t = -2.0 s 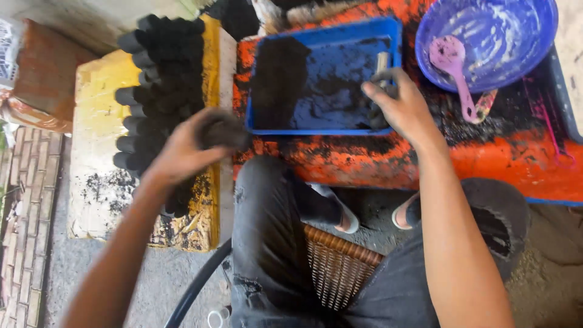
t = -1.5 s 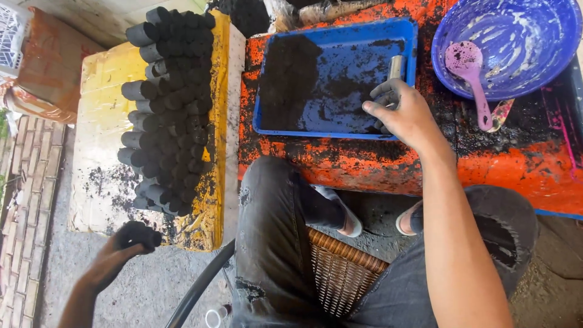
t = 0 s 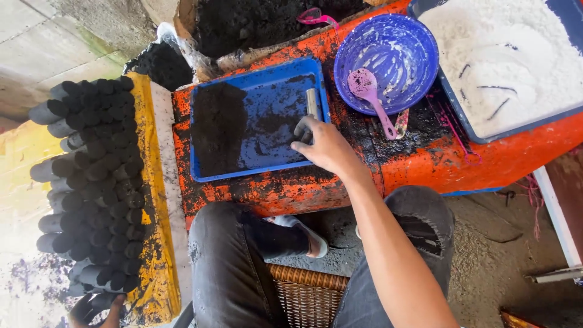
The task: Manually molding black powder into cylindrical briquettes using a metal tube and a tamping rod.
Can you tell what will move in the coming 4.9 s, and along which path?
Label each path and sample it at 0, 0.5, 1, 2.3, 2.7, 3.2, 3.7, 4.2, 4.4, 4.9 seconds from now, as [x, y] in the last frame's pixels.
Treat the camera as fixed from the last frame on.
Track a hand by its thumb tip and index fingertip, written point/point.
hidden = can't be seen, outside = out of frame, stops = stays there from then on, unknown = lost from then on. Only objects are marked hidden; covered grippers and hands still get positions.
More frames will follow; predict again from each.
metal tube mold: [312, 103] [312, 103] [312, 103] [273, 92] [276, 90] [265, 93] [268, 89] [262, 97] [265, 75] [266, 78]
dark tamping rod: [307, 134] [303, 135] [306, 131] [284, 115] [287, 109] [287, 92] [291, 91] [278, 99] [297, 77] [295, 78]
right hand: [293, 146]/[295, 136] [293, 149]/[294, 139] [293, 146]/[299, 137] [279, 115]/[286, 99] [281, 116]/[289, 96] [284, 97]/[294, 83] [288, 97]/[297, 82] [278, 109]/[282, 91] [294, 85]/[304, 71] [296, 84]/[305, 70]

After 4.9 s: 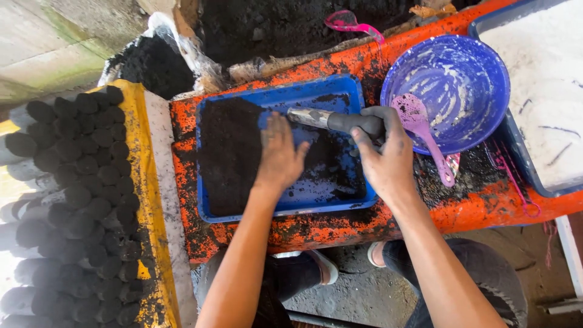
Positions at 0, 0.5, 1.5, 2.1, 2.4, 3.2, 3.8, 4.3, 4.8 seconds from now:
metal tube mold: [310, 117] [331, 96] [321, 151] [284, 139] [285, 147] [284, 133] [252, 120] [234, 119] [236, 119]
dark tamping rod: [353, 124] [383, 111] [361, 141] [342, 136] [344, 137] [337, 130] [339, 124] [248, 170] [248, 170]
left hand: [307, 141]/[286, 120] [336, 151]/[317, 124] [335, 159]/[331, 132] [292, 137]/[288, 131] [293, 152]/[301, 139] [285, 138]/[288, 121] [276, 115]/[266, 115] [256, 108]/[248, 114] [259, 109]/[250, 114]
right hand: [355, 133]/[368, 116] [386, 113]/[401, 96] [364, 125]/[376, 127] [386, 115]/[387, 129] [380, 125]/[385, 118] [383, 110]/[384, 118] [346, 139]/[366, 130] [277, 201]/[273, 195] [303, 167]/[307, 161]

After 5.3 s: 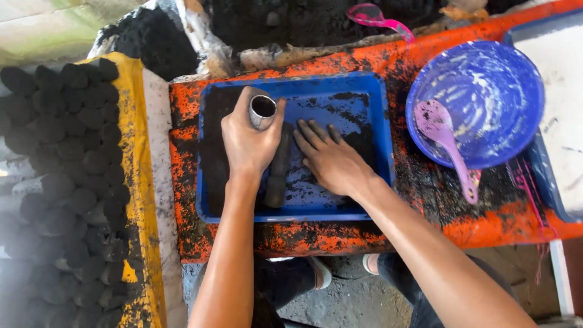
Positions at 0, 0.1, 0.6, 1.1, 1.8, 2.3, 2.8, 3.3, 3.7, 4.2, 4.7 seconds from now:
metal tube mold: [261, 111] [258, 108] [263, 111] [261, 109] [270, 109] [282, 114] [301, 120] [291, 115] [281, 109] [269, 112] [294, 120]
left hand: [285, 102]/[273, 107] [282, 100]/[271, 105] [283, 102]/[272, 106] [283, 105]/[268, 106] [289, 105]/[275, 107] [298, 114]/[285, 107] [312, 122]/[302, 111] [310, 112]/[298, 109] [305, 101]/[297, 107] [303, 97]/[294, 109] [324, 114]/[315, 121]
right hand: [306, 160]/[295, 137] [308, 147]/[304, 119] [350, 158]/[354, 147] [341, 138]/[352, 123] [334, 176]/[338, 173] [317, 194]/[324, 193] [320, 130]/[324, 100] [347, 185]/[347, 169] [341, 199]/[327, 180] [361, 234]/[353, 210] [345, 219]/[352, 210]

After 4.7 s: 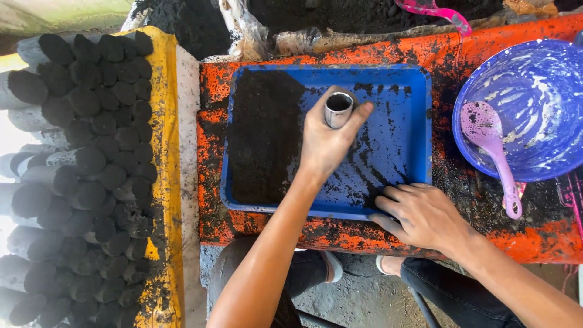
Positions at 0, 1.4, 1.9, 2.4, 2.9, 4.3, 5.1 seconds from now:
metal tube mold: [338, 109] [416, 149] [416, 149] [369, 134] [363, 126] [363, 126] [371, 125]
left hand: [374, 105]/[361, 112] [422, 165]/[410, 143] [420, 167]/[408, 138] [392, 152]/[381, 118] [381, 143]/[370, 112] [378, 143]/[374, 118] [381, 143]/[380, 117]
right hand: [373, 218]/[381, 210] [487, 82]/[453, 115] [469, 92]/[442, 122] [410, 141]/[403, 137] [382, 199]/[380, 198] [385, 159]/[376, 153] [379, 140]/[379, 103]

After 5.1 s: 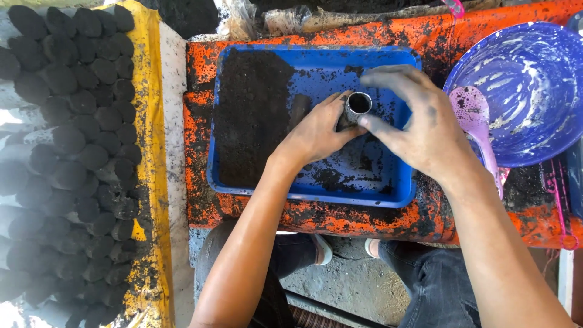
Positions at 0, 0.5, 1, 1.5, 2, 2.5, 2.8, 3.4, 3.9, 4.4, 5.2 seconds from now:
metal tube mold: [356, 108] [354, 128] [352, 127] [352, 129] [353, 127] [354, 128] [356, 126] [353, 124] [353, 125] [356, 126] [349, 125]
left hand: [366, 128]/[366, 101] [281, 103]/[273, 83] [251, 105]/[235, 97] [247, 96]/[241, 105] [250, 95]/[245, 123] [285, 51]/[298, 103] [370, 46]/[365, 100] [359, 58]/[361, 103] [359, 65]/[366, 109] [363, 77]/[372, 110] [281, 94]/[258, 60]
right hand: [362, 124]/[362, 85] [357, 137]/[356, 103] [353, 135]/[353, 101] [353, 137]/[353, 102] [354, 138]/[353, 103] [349, 141]/[353, 104] [351, 142]/[353, 114] [350, 140]/[350, 114] [353, 141]/[359, 109] [352, 141]/[356, 111] [350, 140]/[352, 110]

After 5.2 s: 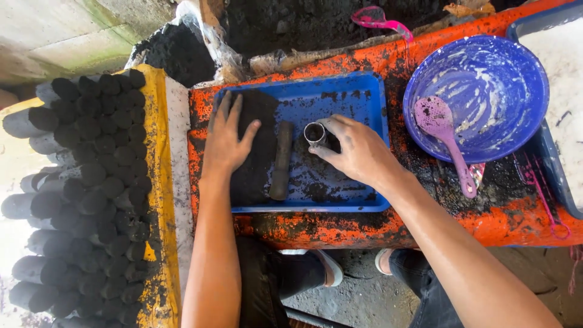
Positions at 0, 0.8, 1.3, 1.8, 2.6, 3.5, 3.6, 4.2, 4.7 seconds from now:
left hand: [259, 117]/[239, 94] [249, 110]/[237, 106] [232, 100]/[230, 113] [278, 83]/[299, 106] [309, 102]/[316, 119] [253, 90]/[250, 83] [240, 101]/[228, 87] [248, 111]/[241, 99] [246, 104]/[239, 100]

